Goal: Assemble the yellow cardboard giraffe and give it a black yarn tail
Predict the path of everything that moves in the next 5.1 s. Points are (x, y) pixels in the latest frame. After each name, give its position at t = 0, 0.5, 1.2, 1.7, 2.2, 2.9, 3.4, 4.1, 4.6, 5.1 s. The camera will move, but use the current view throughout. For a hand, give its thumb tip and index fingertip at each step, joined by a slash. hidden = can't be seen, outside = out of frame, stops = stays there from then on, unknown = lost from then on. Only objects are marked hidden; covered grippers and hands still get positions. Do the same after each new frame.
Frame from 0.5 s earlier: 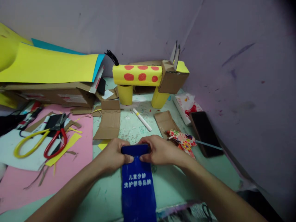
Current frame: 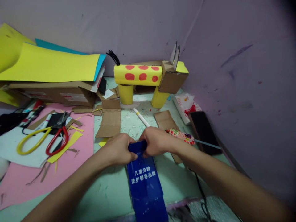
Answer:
blue printed cardboard strip: (145, 180) (145, 178) (148, 188) (151, 189) (142, 182) (146, 181) (146, 177) (143, 172) (141, 172) (140, 169)
left hand: (135, 157)/(132, 157) (135, 155)/(132, 156) (127, 162)/(132, 164) (129, 166)/(133, 164) (126, 155)/(129, 158) (128, 154)/(131, 157) (119, 171)/(125, 153) (128, 204)/(143, 188) (134, 206)/(144, 189) (135, 194)/(143, 193)
right hand: (146, 155)/(143, 150) (145, 154)/(143, 153) (145, 158)/(144, 157) (146, 157)/(142, 154) (150, 151)/(149, 152) (150, 148)/(146, 148) (173, 197)/(164, 188) (161, 193)/(150, 187) (157, 198)/(145, 188) (156, 194)/(146, 190)

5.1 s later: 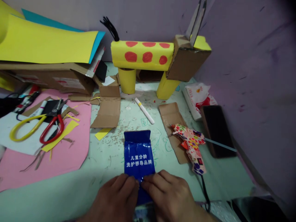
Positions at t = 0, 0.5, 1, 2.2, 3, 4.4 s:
blue printed cardboard strip: (138, 165) (139, 160) (139, 161) (138, 157) (141, 171) (142, 175)
left hand: (130, 193)/(139, 193) (133, 182)/(141, 189) (130, 184)/(139, 189) (118, 159)/(123, 155) (125, 146)/(127, 148) (122, 151)/(126, 152)
right hand: (154, 195)/(142, 188) (150, 184)/(141, 180) (153, 190)/(141, 185) (155, 180)/(147, 180) (148, 144)/(141, 129) (152, 151)/(142, 146)

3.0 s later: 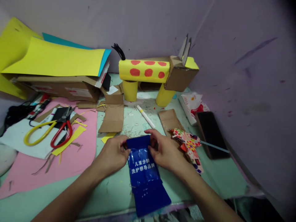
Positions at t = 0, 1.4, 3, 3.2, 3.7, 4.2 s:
blue printed cardboard strip: (145, 173) (146, 175) (138, 165) (138, 165) (138, 166) (134, 185)
brown cardboard strip with 3040 label: (112, 116) (112, 116) hidden (97, 111) (107, 117) (142, 155)
right hand: (150, 147)/(143, 133) (154, 154)/(145, 149) (151, 142)/(143, 140) (152, 143)/(143, 140) (151, 140)/(143, 139) (152, 141)/(147, 137)

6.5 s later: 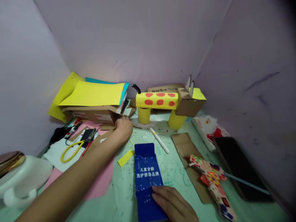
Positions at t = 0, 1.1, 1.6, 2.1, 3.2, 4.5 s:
blue printed cardboard strip: (148, 179) (146, 153) (131, 127) (131, 123) stops
brown cardboard strip with blank white label: (127, 113) (107, 140) (99, 144) (140, 181) (153, 178) (154, 174)
left hand: (130, 127)/(128, 123) (93, 170)/(96, 162) (82, 177)/(88, 169) (116, 192)/(123, 197) (144, 197)/(148, 200) (145, 165)/(153, 160)
right hand: (163, 208)/(151, 196) (163, 179)/(149, 168) (140, 141)/(131, 136) (161, 196)/(158, 163) (167, 197)/(158, 193) (156, 191)/(160, 157)

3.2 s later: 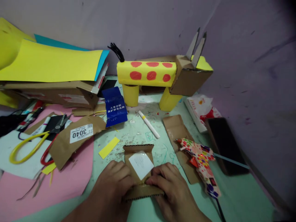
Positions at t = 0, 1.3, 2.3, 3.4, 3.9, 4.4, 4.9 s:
brown cardboard strip with 3040 label: (76, 138) (76, 138) (97, 141) (137, 202) outside (100, 213) (114, 209)
brown cardboard strip with blank white label: (141, 170) (142, 167) (140, 166) (144, 159) stops
left hand: (131, 190)/(135, 192) (131, 158)/(140, 151) (79, 178)/(87, 127) (117, 205)/(111, 180) outside/(126, 209) outside/(82, 200) outside
right hand: (156, 186)/(147, 184) (143, 183)/(149, 145) (143, 181)/(149, 144) (181, 182)/(178, 160) (176, 217)/(165, 199) outside outside

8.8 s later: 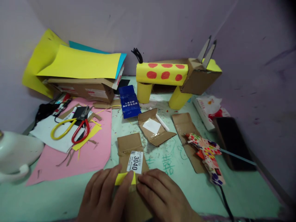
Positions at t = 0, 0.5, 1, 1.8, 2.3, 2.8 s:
brown cardboard strip with 3040 label: (134, 170) (135, 168) (134, 168) (133, 164) (134, 161) (141, 156)
small yellow paper strip: (125, 179) (88, 187) (40, 197) stops
right hand: (147, 195)/(138, 186) (145, 189)/(139, 187) (147, 182)/(138, 175) (149, 172)/(140, 173) (148, 174)/(144, 178) (154, 168)/(145, 165)

